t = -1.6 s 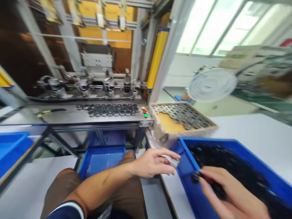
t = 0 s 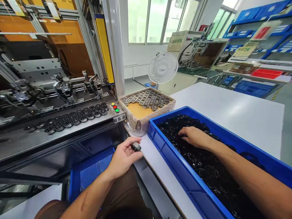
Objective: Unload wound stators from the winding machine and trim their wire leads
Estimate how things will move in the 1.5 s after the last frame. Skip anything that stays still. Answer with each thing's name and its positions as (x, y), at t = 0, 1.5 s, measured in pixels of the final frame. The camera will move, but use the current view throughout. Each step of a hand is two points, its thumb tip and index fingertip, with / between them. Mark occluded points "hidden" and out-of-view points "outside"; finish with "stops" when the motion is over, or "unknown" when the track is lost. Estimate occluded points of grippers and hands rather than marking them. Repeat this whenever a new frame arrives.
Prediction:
silver stator core: (136, 147) (149, 162)
black plastic end cap: (134, 148) (145, 162)
left hand: (143, 150)/(142, 140) (157, 182)/(155, 154)
right hand: (184, 135)/(178, 135) (160, 163)/(152, 160)

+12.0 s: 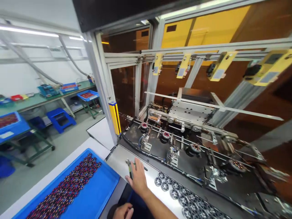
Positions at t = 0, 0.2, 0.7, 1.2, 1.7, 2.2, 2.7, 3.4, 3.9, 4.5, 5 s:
green and black wire cutters: (130, 168) (130, 168) (130, 168) (130, 168) (132, 171) (131, 141) (135, 136) (138, 129) (141, 135) (160, 140) (162, 139)
right hand: (129, 173)/(130, 160) (129, 173)/(130, 162) (132, 179)/(132, 167) (136, 179)/(131, 166) (134, 178)/(133, 167) (128, 142)/(127, 143) unknown

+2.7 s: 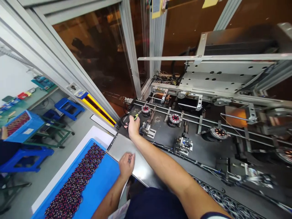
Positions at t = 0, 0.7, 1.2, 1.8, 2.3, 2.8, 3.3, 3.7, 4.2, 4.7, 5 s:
green and black wire cutters: (133, 126) (138, 116) (136, 130) (165, 129) (165, 132) (221, 153) (219, 149) outside outside outside (201, 192)

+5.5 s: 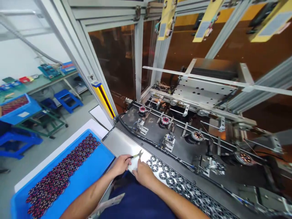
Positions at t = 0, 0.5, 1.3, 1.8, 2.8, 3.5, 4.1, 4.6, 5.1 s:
red wound stator: (143, 109) (143, 109) (143, 110) hidden hidden hidden hidden (124, 144) (124, 144)
red wound stator: (166, 120) (166, 120) (165, 121) (166, 119) (130, 147) stops
copper wound stator: (197, 136) (197, 136) (197, 136) (197, 136) (197, 136) (196, 136) (204, 133) (116, 152) (119, 148)
copper wound stator: (245, 159) hidden hidden hidden hidden (241, 158) (242, 156) (177, 155) (124, 154)
left hand: (131, 156)/(133, 161) (132, 122)/(132, 119) (143, 112)/(144, 109) unknown
right hand: (131, 167)/(134, 162) (171, 123)/(169, 122) (163, 124)/(162, 120) (164, 118)/(166, 120) (210, 151)/(202, 147) (238, 160)/(238, 155) (236, 157)/(237, 155) (180, 162)/(177, 160) (139, 166)/(139, 162)

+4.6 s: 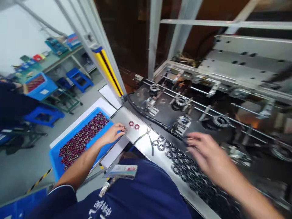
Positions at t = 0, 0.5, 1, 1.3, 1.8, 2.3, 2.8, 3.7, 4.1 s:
copper wound stator: (189, 139) (131, 132) stops
unwound capped stator: hidden hidden (164, 158) (160, 155) (157, 149) (154, 151) (154, 87) stops
unwound capped stator: hidden hidden hidden hidden (152, 147) (149, 151) (122, 121) stops
left hand: (126, 131)/(128, 131) (127, 130)/(128, 129) (136, 139)/(137, 135) (156, 152)/(160, 145) (153, 151)/(157, 142) (150, 160)/(155, 146) (123, 117)/(123, 114) (125, 118)/(124, 115) (126, 118)/(124, 115)
right hand: (193, 146)/(189, 143) (146, 144)/(145, 140) (164, 157)/(161, 155) (158, 156)/(156, 150) (158, 153)/(154, 146) (152, 154)/(157, 165) (151, 86)/(152, 85) (152, 89)/(153, 87) (153, 90)/(154, 88)

